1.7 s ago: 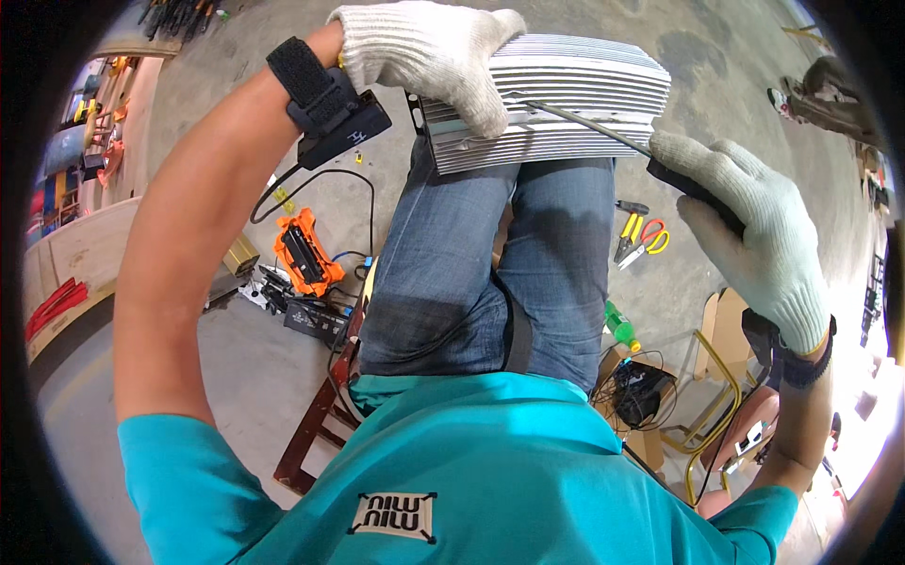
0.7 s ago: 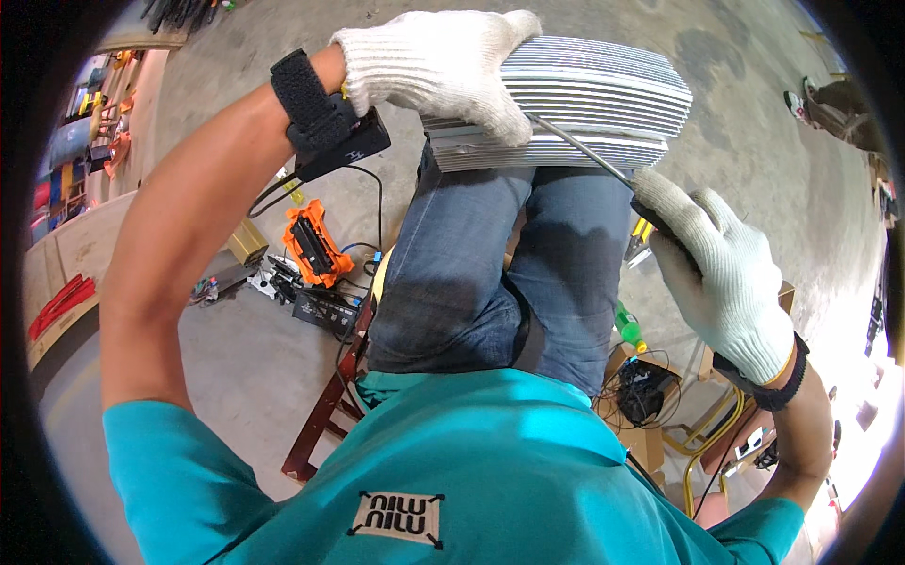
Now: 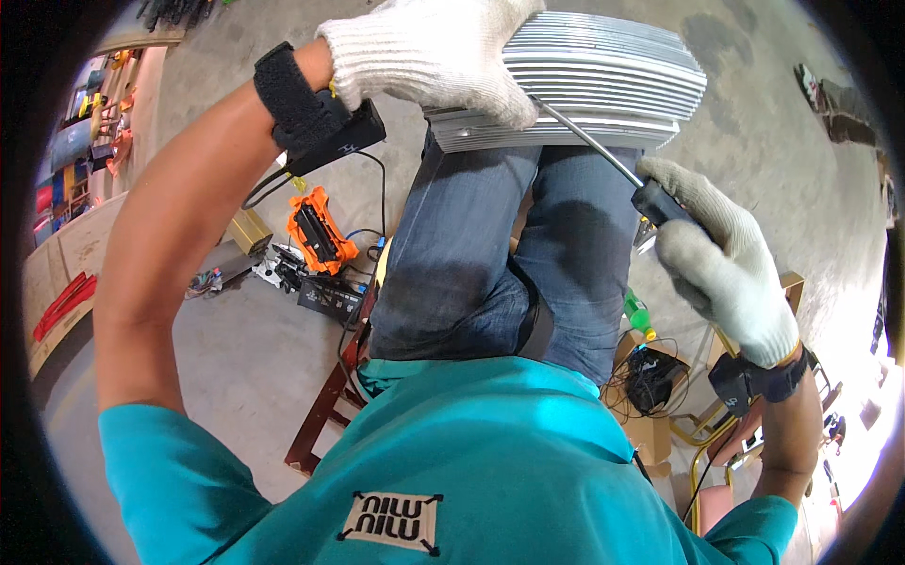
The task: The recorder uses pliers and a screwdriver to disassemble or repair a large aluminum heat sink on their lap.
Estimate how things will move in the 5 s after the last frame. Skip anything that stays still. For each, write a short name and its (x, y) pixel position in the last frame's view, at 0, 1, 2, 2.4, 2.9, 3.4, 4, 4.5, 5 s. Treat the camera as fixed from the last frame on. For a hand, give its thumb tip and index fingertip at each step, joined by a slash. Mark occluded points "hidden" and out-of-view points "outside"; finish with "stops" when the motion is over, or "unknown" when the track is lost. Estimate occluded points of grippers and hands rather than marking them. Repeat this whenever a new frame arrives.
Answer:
finned aluminum heat sink: (566, 82) (556, 82) (563, 87) (566, 92) (568, 89) (556, 78) (549, 76) (543, 78) (538, 74)
screwdriver with black and red handle: (651, 195) (655, 185) (639, 192) (635, 194) (639, 200) (640, 190) (620, 138) stops
left hand: (541, 120)/(527, 35) (513, 124)/(512, 15) (533, 132)/(524, 59) (516, 124)/(503, 46) (507, 141)/(533, 12) (489, 112)/(497, 10) (498, 119)/(504, 26) (488, 119)/(506, 31) (486, 122)/(512, 29)
right hand: (662, 236)/(644, 168) (672, 226)/(660, 156) (655, 226)/(636, 164) (643, 228)/(629, 169) (647, 233)/(635, 175) (660, 233)/(648, 165) (700, 212)/(643, 136) (696, 191)/(633, 135) (667, 186)/(620, 136)

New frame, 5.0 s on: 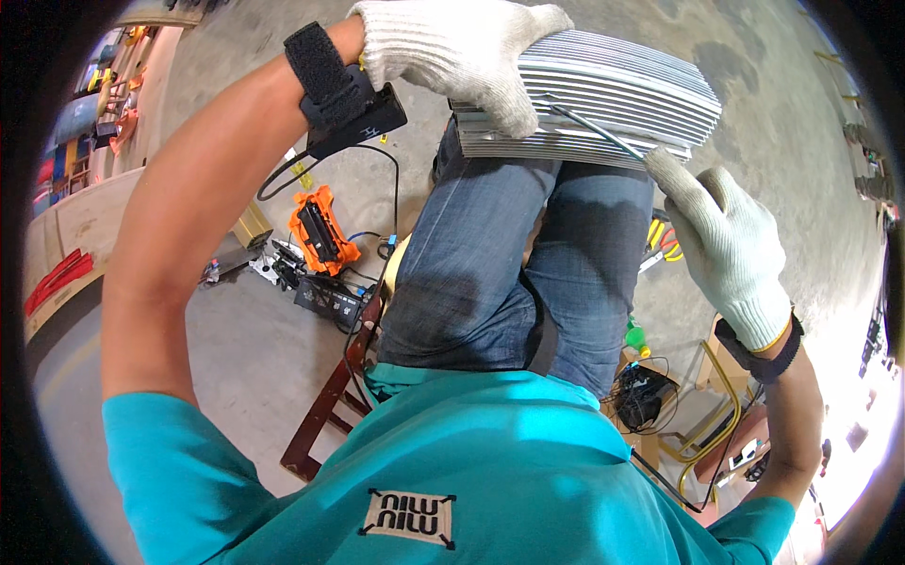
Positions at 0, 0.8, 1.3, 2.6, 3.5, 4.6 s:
screwdriver with black and red handle: (642, 158) (657, 168) (647, 167) (696, 189) (675, 187) (684, 176)
left hand: (541, 136)/(559, 50) (550, 134)/(558, 52) (544, 137)/(554, 51) (508, 113)/(540, 20) stops
right hand: (681, 210)/(646, 161) (694, 227)/(671, 171) (695, 228)/(666, 176) (709, 249)/(709, 164) (689, 234)/(683, 162) (712, 226)/(696, 152)

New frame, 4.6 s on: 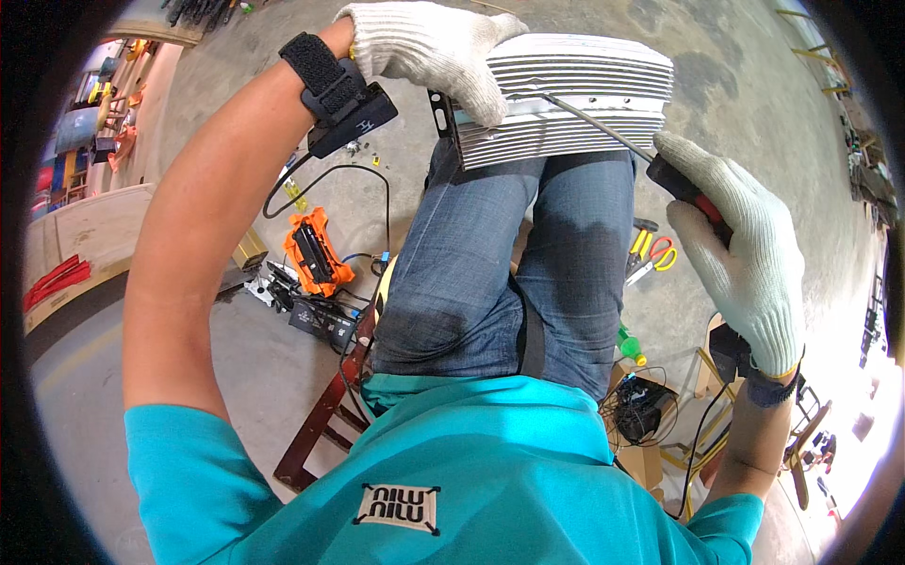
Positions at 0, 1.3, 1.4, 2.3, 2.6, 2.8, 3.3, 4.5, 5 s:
finned aluminum heat sink: (553, 99) (560, 103) (561, 104) (564, 98) (558, 96) (563, 96) (568, 94) (532, 106) (559, 111)
screwdriver with black and red handle: (659, 167) (649, 190) (651, 190) (710, 211) (641, 259) (626, 266) (594, 275) (599, 288) (589, 292)
left hand: (498, 123)/(522, 40) (494, 127)/(506, 57) (495, 127)/(507, 55) (524, 122)/(510, 55) (525, 96)/(501, 48) (526, 110)/(506, 51) (541, 108)/(506, 64) (436, 109)/(453, 108) (479, 115)/(484, 110)
right hand: (691, 212)/(668, 142) (670, 231)/(650, 168) (674, 231)/(654, 167) (708, 237)/(714, 201) (636, 266)/(633, 256) (617, 274)/(617, 266) (590, 280)/(593, 277) (588, 292)/(592, 292) (572, 298)/(574, 302)

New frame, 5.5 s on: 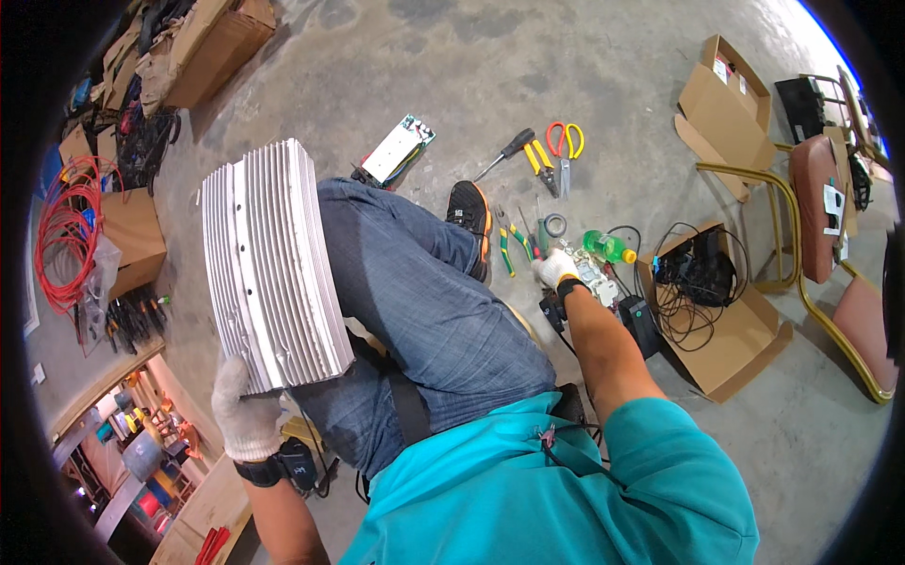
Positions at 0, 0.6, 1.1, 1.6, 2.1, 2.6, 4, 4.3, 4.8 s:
finned aluminum heat sink: (271, 268) (272, 269) (262, 276) (254, 257) (239, 289) (250, 318) (255, 316) (254, 318) (261, 309)
screwdriver with black and red handle: (534, 244) (522, 219) (522, 219) hidden hidden hidden hidden hidden hidden
screwdriver with black and green handle: (542, 229) (541, 230) (543, 209) (545, 183) (548, 149) (286, 348) (256, 339) stops
left hand: (226, 361)/(248, 325) (230, 362)/(248, 320) (236, 356)/(248, 318) (226, 313)/(237, 305) (227, 363)/(226, 305) (245, 374)/(224, 292) (256, 365)/(222, 286) (257, 370)/(223, 288) (267, 360)/(240, 298)
right hand: (535, 262)/(547, 261) (544, 247)/(543, 241) (539, 252)/(541, 246) (549, 240)/(551, 234) (541, 162)/(543, 145) (321, 346)/(281, 330) (276, 328)/(245, 322) (273, 329)/(247, 323) (277, 327)/(253, 329)

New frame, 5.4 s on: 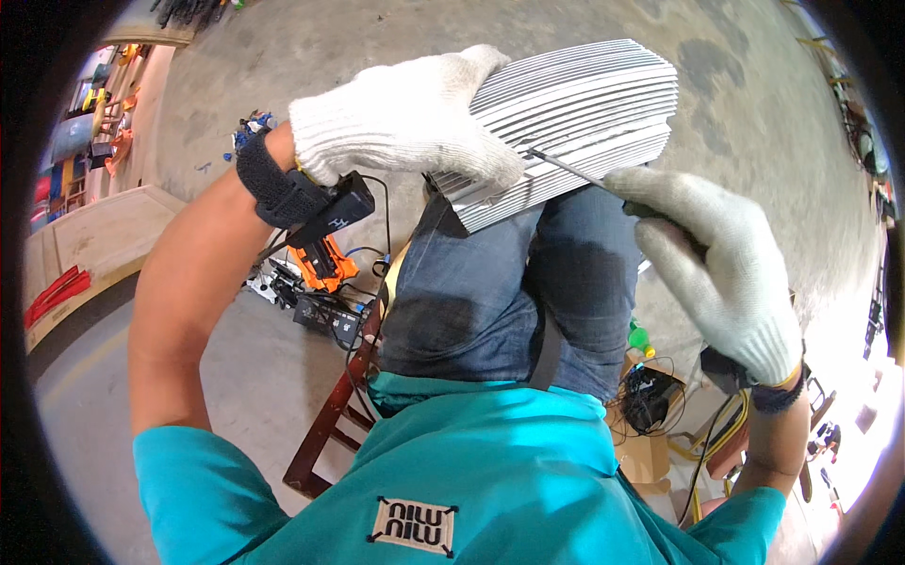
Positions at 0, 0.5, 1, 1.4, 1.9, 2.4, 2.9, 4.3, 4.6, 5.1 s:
finned aluminum heat sink: (557, 127) (563, 135) (560, 136) (566, 137) (570, 146) (568, 143) (566, 142) (558, 147) (558, 139) (557, 130)
screwdriver with black and green handle: (631, 205) (638, 201) (629, 193) (564, 185) (628, 189) (641, 200) (628, 200) (619, 192) (629, 192) (636, 198)
left hand: (496, 169)/(497, 78) (491, 169)/(504, 78) (501, 175)/(506, 79) (495, 179)/(516, 85) (555, 188)/(531, 89) (560, 205)/(535, 85) (563, 202)/(527, 86) (536, 191)/(508, 97) (544, 218)/(509, 95) (504, 185)/(499, 81)
right hand: (659, 231)/(621, 184) (667, 220)/(631, 176) (650, 212)/(610, 172) (630, 224)/(582, 185) (654, 201)/(603, 169) (658, 216)/(615, 177) (647, 211)/(605, 172) (643, 198)/(596, 160) (651, 201)/(600, 161) (653, 209)/(614, 168)

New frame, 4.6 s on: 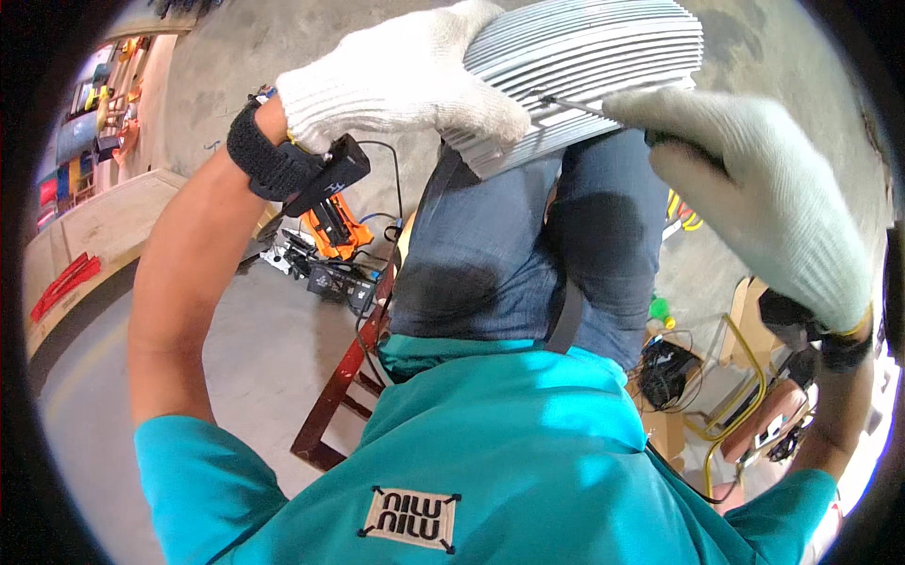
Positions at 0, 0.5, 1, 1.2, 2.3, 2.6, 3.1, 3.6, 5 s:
screwdriver with black and green handle: (653, 136) (661, 144) (648, 130) (647, 132) (665, 146) (659, 145) (647, 131) (661, 131) (629, 167)
left hand: (562, 155)/(521, 38) (519, 128)/(511, 30) (502, 127)/(510, 30) (500, 135)/(510, 37) (544, 122)/(507, 39) (537, 114)/(513, 37) (536, 111)/(520, 38) (518, 112)/(500, 42) (539, 150)/(516, 39)
right hand: (677, 145)/(621, 102) (678, 158)/(636, 112) (666, 143)/(620, 105) (659, 149)/(615, 111) (686, 166)/(642, 123) (676, 160)/(630, 113) (667, 146)/(617, 101) (681, 148)/(635, 104) (653, 180)/(611, 132)

